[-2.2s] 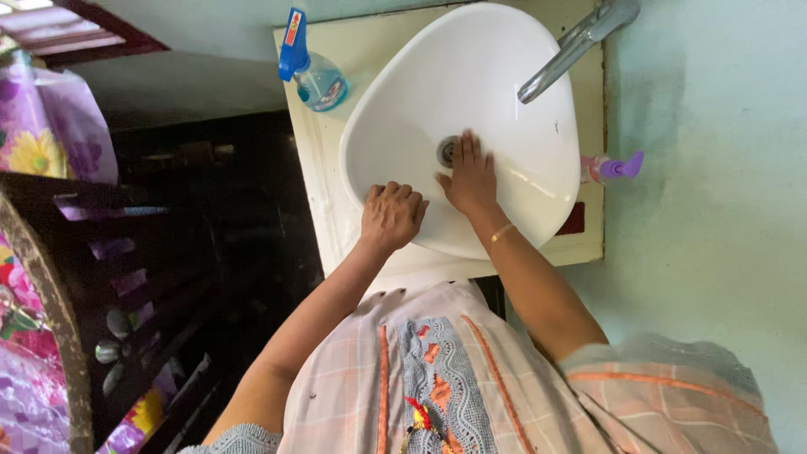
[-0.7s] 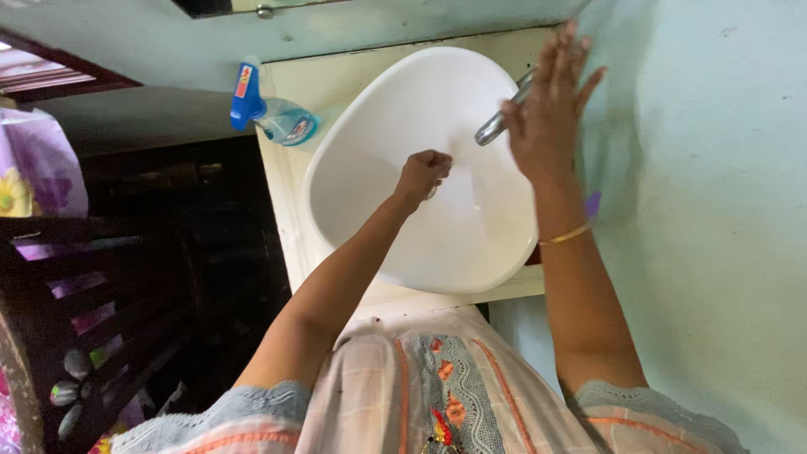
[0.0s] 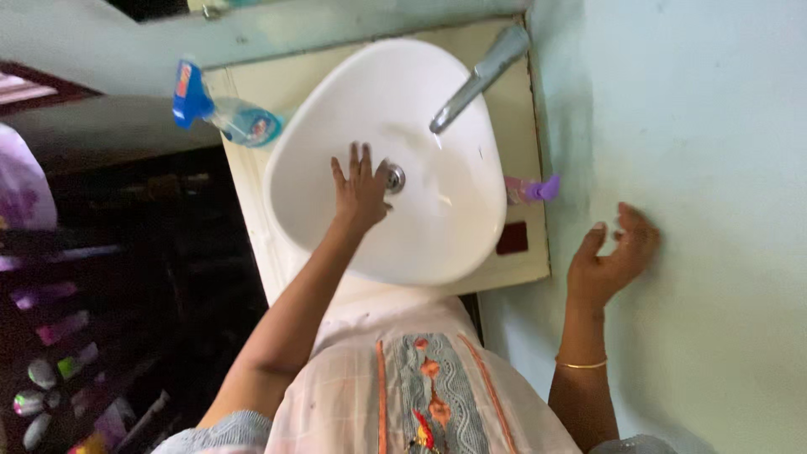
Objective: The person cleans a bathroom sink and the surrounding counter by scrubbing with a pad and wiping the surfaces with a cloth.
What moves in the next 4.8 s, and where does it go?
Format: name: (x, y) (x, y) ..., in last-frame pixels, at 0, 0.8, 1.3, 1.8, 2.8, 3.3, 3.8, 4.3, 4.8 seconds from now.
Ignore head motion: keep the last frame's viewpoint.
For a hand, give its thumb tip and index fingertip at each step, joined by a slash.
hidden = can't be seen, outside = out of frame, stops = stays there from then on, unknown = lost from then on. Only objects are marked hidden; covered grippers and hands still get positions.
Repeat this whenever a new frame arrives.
dark red scrub pad: (512, 238) (498, 260) (516, 265) (428, 192) (370, 161) (293, 142) (385, 145) (394, 162) (403, 181)
chrome faucet lever: (508, 44) (508, 44) (508, 44) (504, 22) (499, 53) (499, 53) (499, 53) (499, 53) (527, 24)
left hand: (408, 200)/(397, 162) (431, 287)/(432, 270) (444, 287)/(444, 272) (491, 29)/(477, 35) (379, 161)/(381, 153) (321, 153)/(320, 133) (371, 184)/(372, 163) (432, 133)/(439, 100) (524, 91)/(542, 86)
right hand: (600, 226)/(619, 208) (490, 254)/(503, 252) (521, 259)/(528, 245) (432, 155)/(415, 153) (420, 138)/(404, 132) (404, 162)/(422, 170) (412, 124)/(398, 133) (395, 139)/(386, 125) (417, 176)/(414, 179)

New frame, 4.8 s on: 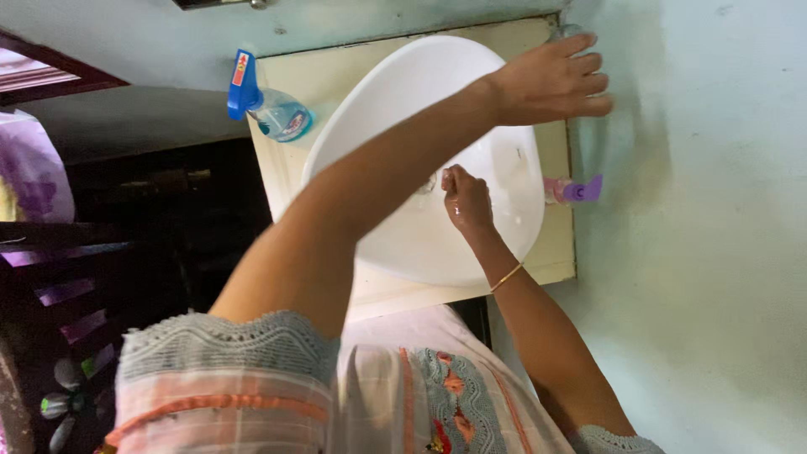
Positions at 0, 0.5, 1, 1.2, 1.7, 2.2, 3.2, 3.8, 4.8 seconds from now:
dark red scrub pad: (449, 180) (466, 220) (477, 256) (487, 275) (468, 324) (308, 425) outside outside outside
pink soap bottle with purple pump: (567, 190) (567, 190) (567, 190) (567, 190) (554, 199) (420, 319) outside outside outside
chrome faucet lever: (574, 42) (545, 63) stops
left hand: (569, 103)/(589, 99) (519, 107)/(542, 68) (455, 256)/(451, 223) (484, 269)/(478, 255) (460, 310)/(452, 303) (334, 395)/(322, 388) (76, 420)/(83, 413) outside outside
right hand: (451, 179)/(447, 182) (455, 203)/(454, 205) (465, 229)/(477, 196) (506, 251)/(504, 215) (539, 204)/(544, 192) (416, 322)/(417, 298) outside outside outside

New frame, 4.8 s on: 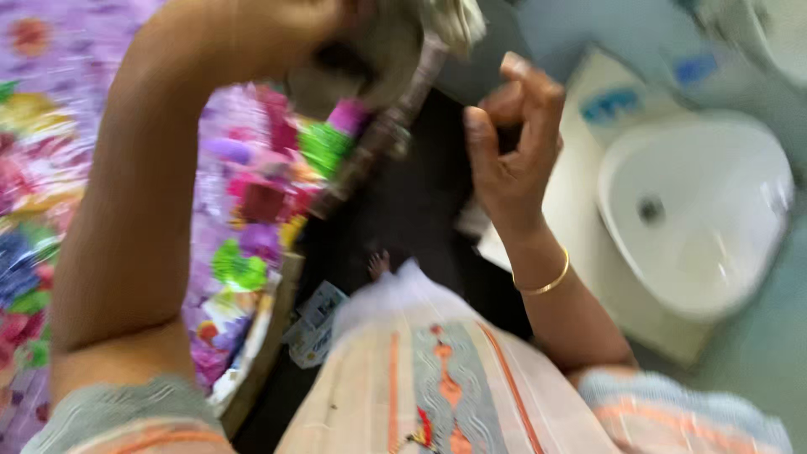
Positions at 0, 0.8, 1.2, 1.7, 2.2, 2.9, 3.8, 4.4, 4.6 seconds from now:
grey cloth with dark stripe: (378, 50) (498, 319) (522, 259) (516, 286) (508, 340) (512, 231) (584, 331) (654, 296) (672, 287)
left hand: (368, 60)/(353, 50) (460, 259)/(459, 262) (564, 172)/(549, 179) (556, 315)/(542, 310) (531, 343)/(518, 334) (484, 249)/(490, 215) (569, 335)/(567, 314) (595, 328)/(603, 315) (603, 334)/(610, 318)
right hand: (473, 116)/(489, 88) (535, 361)/(546, 354) (515, 360)/(523, 346) (513, 323)/(520, 321) (499, 342)/(507, 344) (521, 174)/(542, 149) (631, 296)/(638, 293) (634, 260)/(638, 254) (663, 235)/(674, 230)

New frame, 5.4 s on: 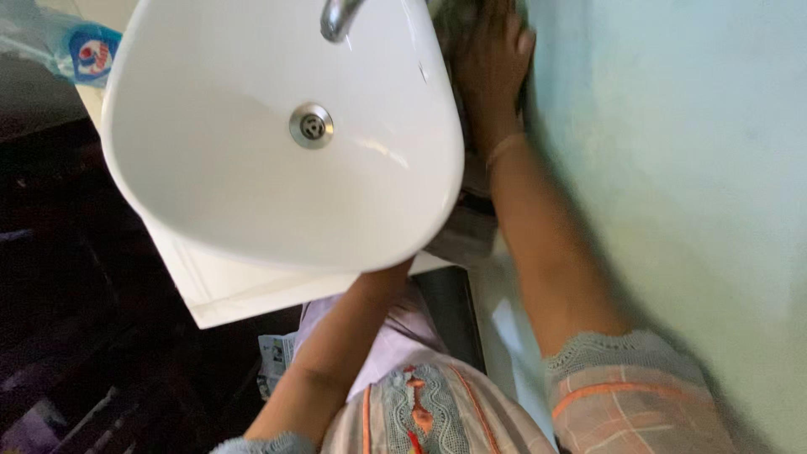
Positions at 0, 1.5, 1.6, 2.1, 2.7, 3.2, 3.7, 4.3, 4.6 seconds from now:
blue spray bottle: (63, 45) (63, 45) (63, 45) (31, 28) outside outside outside outside outside
grey cloth with dark stripe: hidden (264, 302) (255, 279) (256, 271) (174, 110) outside (141, 67) (232, 260) (258, 293)
left hand: (457, 211)/(446, 174) (191, 318)/(199, 299) (197, 294)/(197, 273) (109, 65)/outside outside outside outside (45, 310)/(28, 298) (15, 431)/outside

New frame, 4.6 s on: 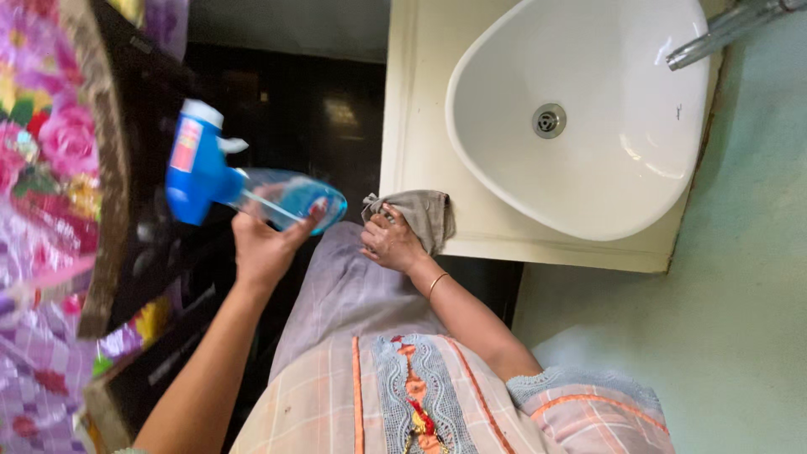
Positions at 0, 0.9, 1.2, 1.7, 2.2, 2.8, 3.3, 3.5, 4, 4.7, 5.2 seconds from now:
blue spray bottle: (265, 195) outside (12, 53) hidden hidden hidden hidden hidden hidden hidden hidden
grey cloth with dark stripe: (416, 218) (411, 193) (400, 166) (418, 193) (593, 235) (630, 138) (524, 250) (419, 185) (377, 58) outside (405, 10)
left hand: (320, 211)/(300, 194) outside (2, 28)/(9, 25) (331, 165)/(335, 141) (475, 221)/(478, 209) (464, 221)/(467, 208) (464, 234)/(472, 219) (412, 202)/(428, 179) (392, 68)/(397, 31) (557, 2)/outside (421, 15)/outside
right hand: (361, 251)/(368, 241) (369, 182)/(386, 151) (380, 162)/(384, 126) (391, 199)/(398, 171) (542, 217)/(555, 208) (600, 106)/(603, 99) (495, 182)/(511, 177) (421, 173)/(433, 165) (377, 168)/(380, 148) (391, 192)/(397, 180) (353, 160)/(357, 148)

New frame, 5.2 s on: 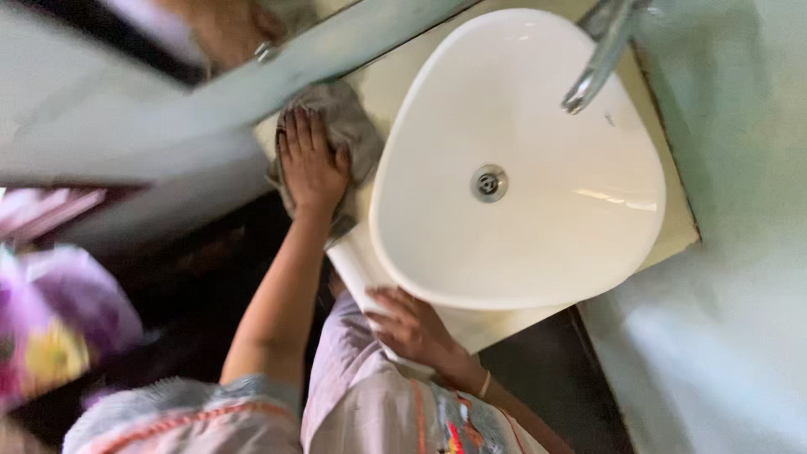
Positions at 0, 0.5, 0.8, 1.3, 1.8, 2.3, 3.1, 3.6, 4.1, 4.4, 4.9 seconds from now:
grey cloth with dark stripe: (328, 151) (395, 309) (420, 301) (420, 338) (421, 340) (674, 212) (385, 349) (456, 331) (400, 277) (312, 143) (315, 247)
left hand: (347, 146)/(316, 109) (422, 305)/(388, 286) (409, 314)/(379, 299) (382, 332)/(353, 318) (429, 427)/(405, 413) (455, 443)/(436, 421) outside outside outside/(400, 444) outside/(391, 444) outside/(398, 448)
right hand: (374, 330)/(369, 317) (433, 334)/(431, 305) (443, 311)/(452, 279) (464, 323)/(463, 295) (433, 378)/(406, 360) (646, 229)/(655, 197) (387, 370)/(368, 362) (509, 320)/(493, 297) (374, 283)/(382, 242) (288, 138)/(319, 104) (296, 271)/(281, 252)

